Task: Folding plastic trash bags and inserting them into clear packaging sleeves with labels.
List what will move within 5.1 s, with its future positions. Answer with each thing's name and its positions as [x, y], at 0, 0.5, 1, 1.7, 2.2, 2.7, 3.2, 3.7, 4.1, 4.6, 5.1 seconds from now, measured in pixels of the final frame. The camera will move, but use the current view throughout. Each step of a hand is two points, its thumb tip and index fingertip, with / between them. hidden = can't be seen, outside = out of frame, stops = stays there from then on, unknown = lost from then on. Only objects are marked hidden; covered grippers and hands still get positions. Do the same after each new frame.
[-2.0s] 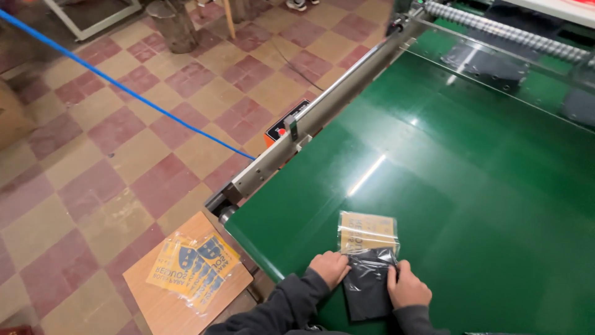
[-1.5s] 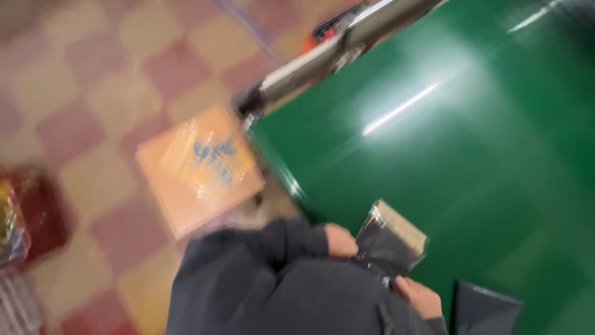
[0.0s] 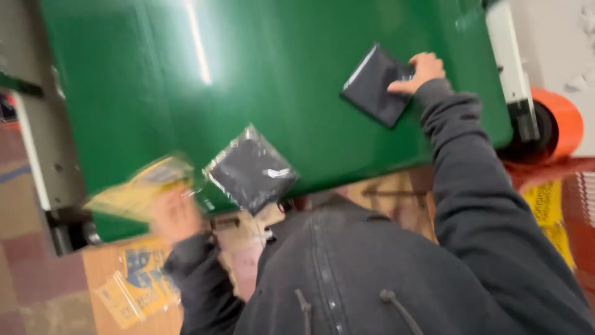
clear sleeve with yellow label: [251, 169] [251, 169] [251, 169] [251, 169] [251, 169] [251, 169] [251, 169] [308, 177] [365, 184] [455, 196] [586, 170]
black plastic trash bag: [377, 85] [389, 85] [360, 142] [325, 168] [328, 165] [336, 177] [253, 165] [262, 147] [316, 146] [432, 157] hidden
clear sleeve with yellow label: [144, 191] [306, 101] [305, 105] [318, 105] [315, 124] [335, 173] [251, 164] [261, 146] [320, 146] [456, 167] hidden
left hand: [170, 208]/[168, 209] [333, 136]/[321, 126] [328, 128]/[320, 125] [343, 128]/[344, 124] [299, 164]/[292, 170] [315, 219]/[305, 220] [253, 211]/[249, 215] [287, 197]/[269, 181] [290, 172]/[291, 157] [435, 201]/[446, 197] [397, 144]/[395, 142]
right hand: [390, 92]/[415, 65] [401, 89]/[416, 82] [376, 144]/[381, 134] [339, 151]/[336, 132] [346, 140]/[352, 139] [370, 197]/[372, 194] [297, 168]/[303, 164] [310, 162]/[314, 171] [334, 162]/[344, 175] [466, 177]/[469, 173] [590, 181]/[576, 180]

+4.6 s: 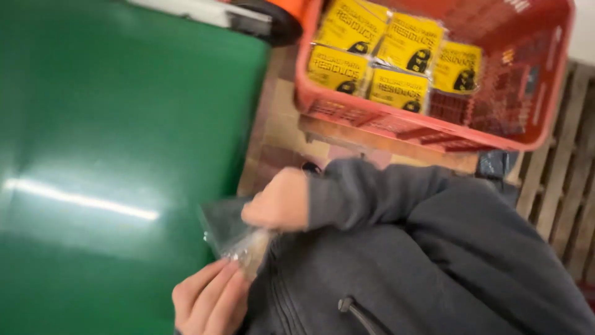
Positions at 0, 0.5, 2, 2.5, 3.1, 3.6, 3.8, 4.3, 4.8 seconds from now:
clear sleeve with yellow label: [251, 253] [401, 21] hidden hidden hidden hidden hidden hidden hidden
left hand: [243, 274]/[238, 271] [236, 215]/[231, 219] [258, 270]/[233, 268] [198, 303]/[189, 302] [206, 322]/[165, 316] [230, 266]/[189, 253] [200, 253]/[196, 246] [102, 275]/[136, 268] [101, 269]/[89, 280]
right hand: [265, 210]/[263, 206] [421, 15]/[418, 22] [235, 318]/[209, 313] outside [189, 298]/[179, 308] [250, 214]/[209, 201] [244, 183]/[216, 180] [110, 172]/[108, 163] [91, 171]/[65, 160]

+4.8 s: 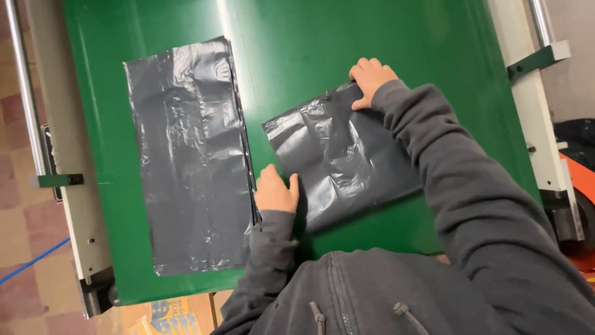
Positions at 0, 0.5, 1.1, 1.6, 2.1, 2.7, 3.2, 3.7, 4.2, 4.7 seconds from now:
black plastic trash bag: [342, 156] [382, 180] [420, 165] [415, 175] [410, 190] [382, 191] stops
black plastic trash bag: [191, 156] [191, 156] [191, 156] [191, 156] [191, 156] [208, 222] [236, 213] [273, 156] [268, 163] [267, 191]
left hand: [297, 177]/[281, 172] [295, 157]/[330, 144] [373, 178]/[367, 155] [380, 216]/[371, 211] [382, 183]/[370, 181] [280, 269]/[253, 249] [250, 290]/[250, 285] [215, 139]/[207, 136] [250, 158]/[246, 150] [221, 198]/[217, 188]
right hand: [355, 105]/[354, 81] [386, 133]/[379, 125] [348, 176]/[351, 148] [386, 220]/[376, 191] [432, 187]/[433, 186] [280, 242]/[266, 227] [314, 261]/[309, 256] [291, 113]/[295, 105] [278, 120]/[281, 111] [309, 189]/[305, 191]

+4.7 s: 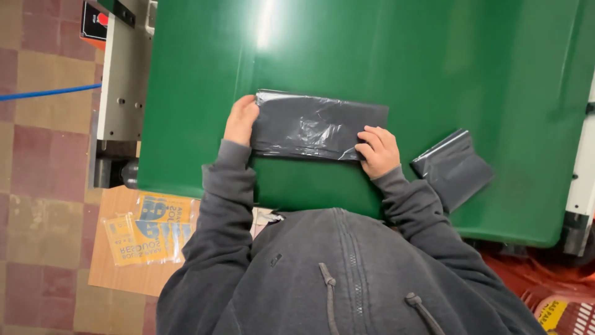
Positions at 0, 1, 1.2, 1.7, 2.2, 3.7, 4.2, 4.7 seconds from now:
black plastic trash bag: [318, 127] [353, 147] [338, 158] [336, 163] [341, 151] [347, 195] [316, 190] [311, 183]
clear sleeve with yellow label: hidden hidden hidden [72, 312] [101, 276] [293, 136] [291, 134] [283, 134]
clear sleeve with yellow label: hidden hidden hidden hidden hidden [261, 125] [250, 131] [250, 131]
left hand: [263, 111]/[261, 98] [332, 130]/[319, 133] [329, 133]/[317, 133] [273, 199]/[270, 191] [155, 258]/[151, 262] [309, 161]/[308, 157] [314, 161]/[314, 152] [314, 156]/[314, 152]
right hand: [361, 146]/[357, 145] [375, 159]/[374, 158] [345, 165]/[348, 162] [340, 149]/[346, 145] [356, 145]/[358, 138] [372, 192]/[372, 179] [334, 185]/[341, 172] [322, 165]/[327, 159]

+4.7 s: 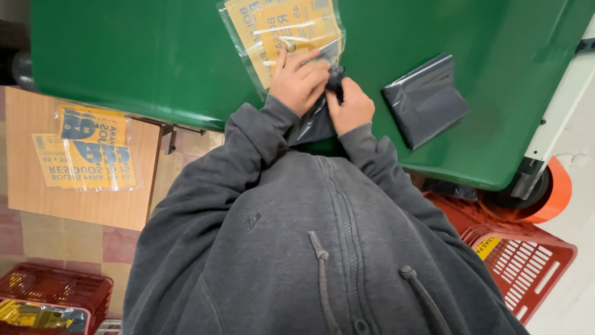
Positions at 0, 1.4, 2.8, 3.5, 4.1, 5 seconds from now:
black plastic trash bag: [426, 100] [426, 100] [438, 112] [393, 124] [349, 121] [349, 114]
black plastic trash bag: [318, 114] [319, 131] [258, 77] stops
clear sleeve with yellow label: [299, 42] [320, 126] [259, 77] stops
clear sleeve with yellow label: [247, 33] [247, 33] [310, 31] [335, 51] [330, 48] [332, 56]
left hand: [324, 80]/[327, 74] [288, 168]/[280, 168] [321, 75]/[317, 72] [353, 84]/[350, 79] [365, 79]/[368, 71] [318, 96]/[305, 103]
right hand: [330, 92]/[339, 85] [348, 164]/[353, 165] [443, 120]/[466, 119] [408, 136]/[414, 120] [361, 120]/[369, 91] [372, 99]/[377, 104]

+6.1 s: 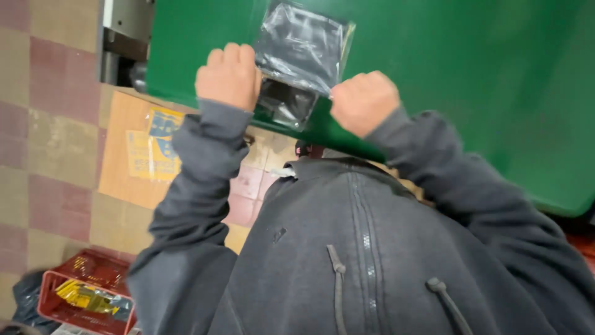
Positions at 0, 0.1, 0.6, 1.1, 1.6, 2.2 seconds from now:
black plastic trash bag: [300, 47] [303, 64] [319, 63] [319, 64] hidden hidden
clear sleeve with yellow label: [284, 106] [284, 106] [323, 104] [363, 102] [402, 100] outside
clear sleeve with yellow label: [303, 46] [306, 62] [319, 61] [318, 62] hidden hidden
left hand: [253, 72]/[245, 62] [256, 87]/[251, 73] [280, 81]/[266, 87] [277, 87]/[274, 98] [363, 68]/[362, 45] [542, 127]/[574, 108]
right hand: [338, 99]/[345, 101] [321, 110]/[323, 106] [307, 100]/[304, 91] [294, 116]/[314, 72] [453, 113]/[447, 101] outside

